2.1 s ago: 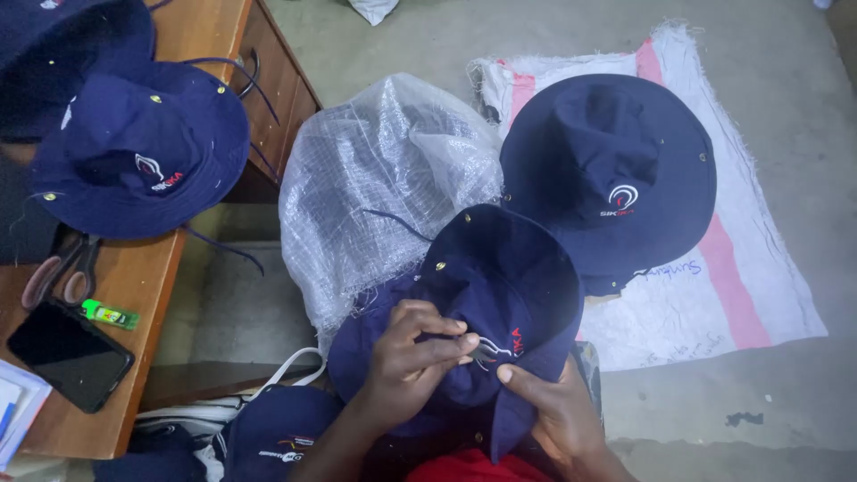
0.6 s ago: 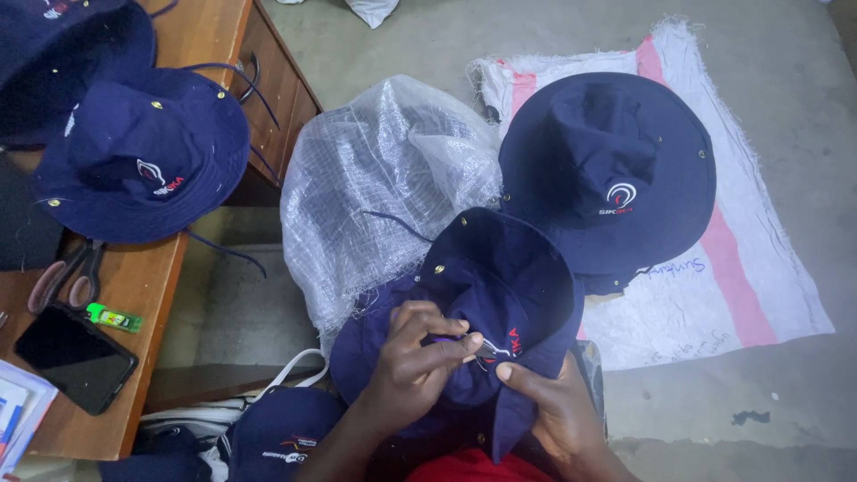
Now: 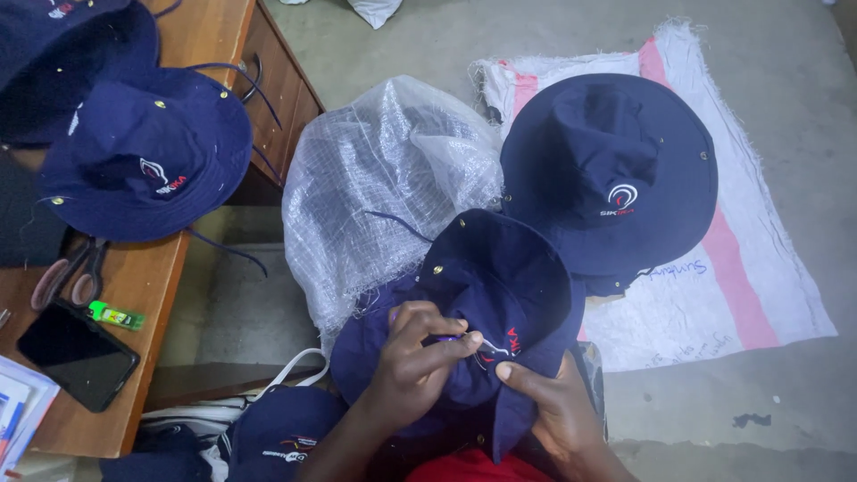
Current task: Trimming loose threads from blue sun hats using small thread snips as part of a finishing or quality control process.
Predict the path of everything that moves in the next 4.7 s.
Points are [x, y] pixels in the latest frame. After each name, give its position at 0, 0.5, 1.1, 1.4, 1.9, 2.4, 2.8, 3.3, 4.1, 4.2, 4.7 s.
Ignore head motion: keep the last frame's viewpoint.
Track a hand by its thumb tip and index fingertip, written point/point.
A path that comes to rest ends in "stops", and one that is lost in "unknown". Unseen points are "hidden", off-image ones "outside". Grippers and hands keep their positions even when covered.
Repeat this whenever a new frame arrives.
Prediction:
navy sun hat with embroidered logo: [483, 323] [482, 324] [457, 305] [460, 308] [455, 322] [464, 319] [461, 331] stops
purple thread snips: [449, 339] [447, 336] [370, 363] [424, 363] [400, 312] [446, 356] [448, 375] [451, 376] [457, 375] [452, 372] [460, 377]
left hand: [464, 339]/[479, 342] [469, 339]/[480, 338] [423, 386]/[354, 304] [440, 336]/[424, 307] [389, 296]/[405, 276] [461, 366]/[463, 324] [463, 381]/[470, 353] [463, 385]/[472, 355] stops
right hand: [495, 367]/[503, 320] [498, 368]/[505, 319] [491, 352]/[483, 313] [488, 348]/[469, 325] [498, 347]/[514, 304] [499, 373]/[496, 323] [504, 366]/[508, 325] [506, 366]/[511, 321] [501, 368]/[504, 332] [504, 370]/[508, 332] [508, 359]/[505, 328]

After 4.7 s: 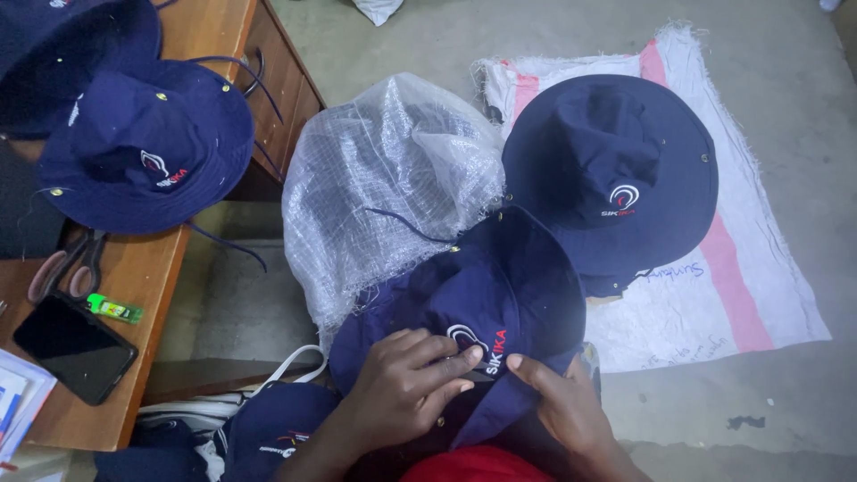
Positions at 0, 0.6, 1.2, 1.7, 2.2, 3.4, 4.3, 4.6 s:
navy sun hat with embroidered logo: [466, 328] [464, 328] [465, 329] [464, 329] [468, 316] [594, 160] stops
navy sun hat with embroidered logo: hidden hidden hidden hidden hidden [443, 355] [480, 323] [484, 332]
purple thread snips: [463, 372] [459, 366] [458, 365] [463, 364] hidden [413, 411] [451, 344] [443, 338]
left hand: [470, 381]/[480, 354] [466, 376]/[480, 352] [469, 371]/[481, 353] [470, 363]/[484, 347] [465, 347]/[471, 332] [428, 418]/[408, 413] [485, 344]/[462, 282] [484, 369]/[467, 292]
right hand: [511, 356]/[507, 326] [508, 359]/[510, 330] [509, 359]/[513, 318] [508, 356]/[511, 324] [502, 355]/[504, 316] [517, 317]/[534, 274] [540, 346]/[495, 313] [550, 360]/[520, 330]

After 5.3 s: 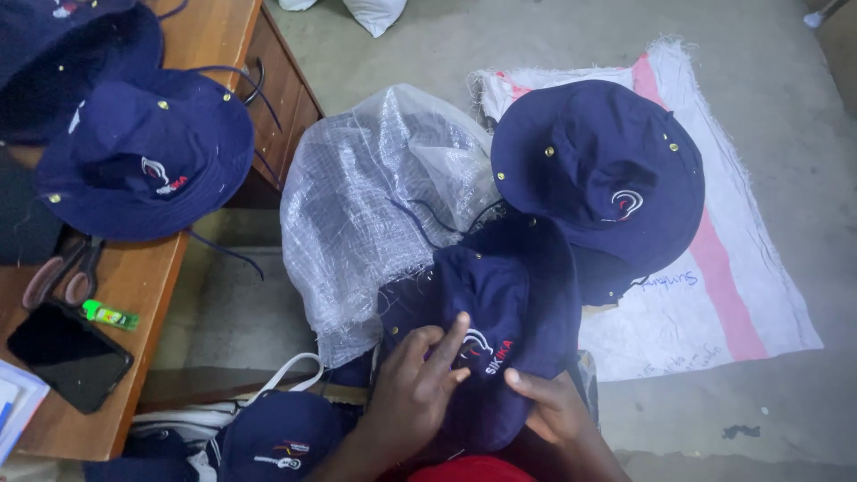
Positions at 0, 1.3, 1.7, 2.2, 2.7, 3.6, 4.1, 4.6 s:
navy sun hat with embroidered logo: [485, 335] [486, 349] stops
left hand: [465, 367]/[463, 318] [468, 371]/[471, 344] [464, 370]/[473, 345] stops
right hand: [504, 374]/[489, 332] [519, 374]/[494, 329] [522, 373]/[500, 328] [523, 372]/[503, 333] [521, 373]/[500, 332] stops

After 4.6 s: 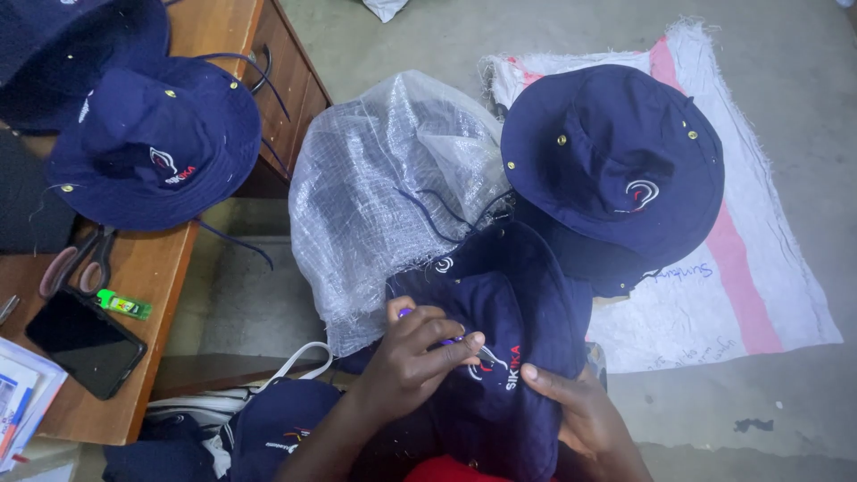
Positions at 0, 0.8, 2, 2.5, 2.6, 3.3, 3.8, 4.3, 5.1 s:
purple thread snips: [451, 343] [461, 378] stops
left hand: [477, 356]/[482, 340] [491, 385]/[485, 361] [485, 388]/[487, 360] [484, 387]/[486, 359] [485, 387]/[487, 358] [483, 390]/[487, 361] [486, 391]/[489, 361] [485, 391]/[487, 362] [489, 383]/[485, 362]
right hand: [520, 367]/[503, 325] [533, 354]/[518, 339] [533, 357]/[519, 344] [537, 356]/[522, 328] [539, 356]/[524, 327] [537, 357]/[535, 325] [539, 359]/[530, 324] [538, 360]/[534, 322] [534, 362]/[531, 332]

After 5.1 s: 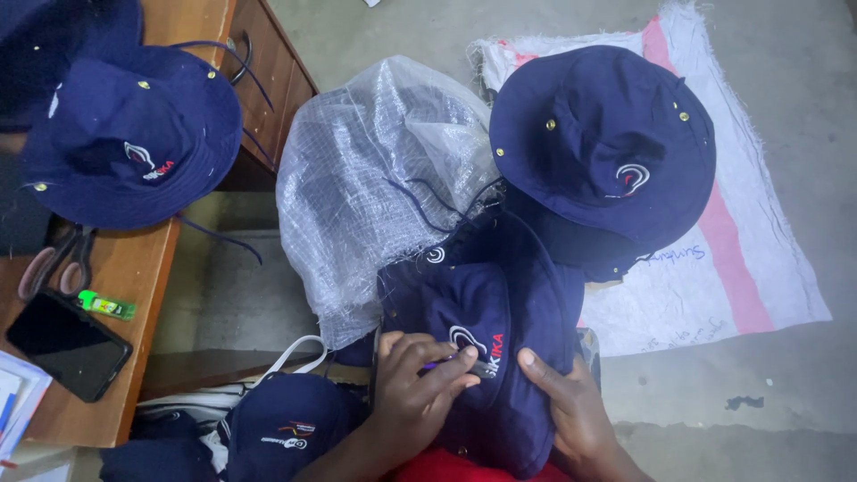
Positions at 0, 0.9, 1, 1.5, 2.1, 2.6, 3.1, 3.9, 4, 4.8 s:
navy sun hat with embroidered logo: [481, 343] [482, 343] [483, 343] [483, 342] [478, 344] [472, 336] [455, 312] [455, 364] [453, 369] [475, 344]
purple thread snips: [449, 366] [446, 370] [448, 368] [448, 366] [436, 373] [411, 357] [419, 418] [429, 425] [439, 387] [398, 271]
left hand: [478, 374]/[473, 354] [475, 371]/[473, 358] [474, 373]/[477, 357] [478, 375]/[476, 354] [464, 371]/[467, 351] [425, 390]/[444, 337] [415, 374]/[435, 352] [433, 377]/[442, 362] [438, 348]/[443, 338] [420, 281]/[403, 226]
right hand: [524, 351]/[521, 321] [524, 353]/[518, 320] [525, 353]/[519, 318] [525, 352]/[524, 310] [519, 355]/[509, 321] [527, 355]/[480, 341] [503, 374]/[505, 349] [543, 435]/[459, 362] [532, 451]/[456, 364] [529, 341]/[516, 342]

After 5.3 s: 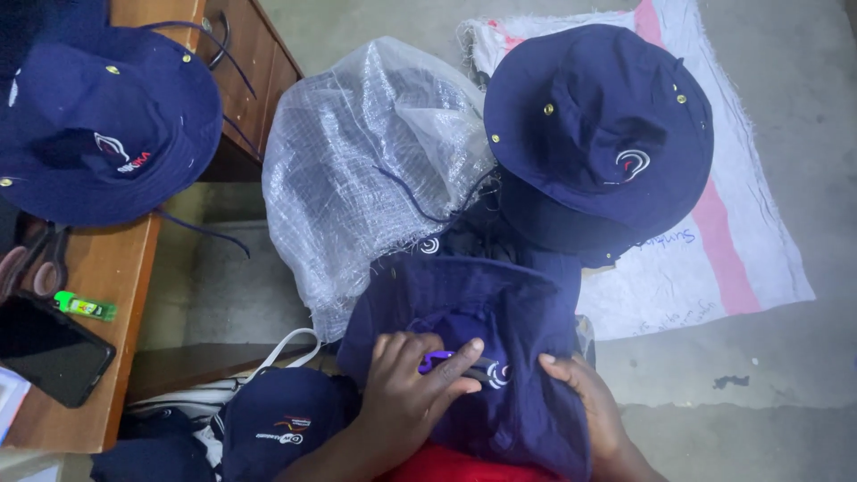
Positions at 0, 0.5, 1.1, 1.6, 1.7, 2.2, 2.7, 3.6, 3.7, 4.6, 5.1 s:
navy sun hat with embroidered logo: [469, 359] [478, 357] [479, 358] [482, 358] [482, 358] [482, 358] [484, 355] [482, 354] [481, 354] [488, 345] [487, 345]
purple thread snips: [453, 364] [458, 363] [461, 367] [464, 369] [464, 369] [466, 369] [469, 369] [464, 377] [464, 374] stops
left hand: [474, 384]/[477, 345] [479, 383]/[476, 346] [485, 384]/[482, 349] stops
right hand: [539, 359]/[513, 352] [552, 362]/[539, 365] [554, 371]/[539, 372] [552, 365]/[535, 365] [552, 365]/[528, 364] [554, 367]/[533, 357] [555, 367]/[532, 351] [559, 374]/[537, 351] [557, 376]/[538, 354] [566, 369]/[539, 353] [563, 369]/[532, 350]

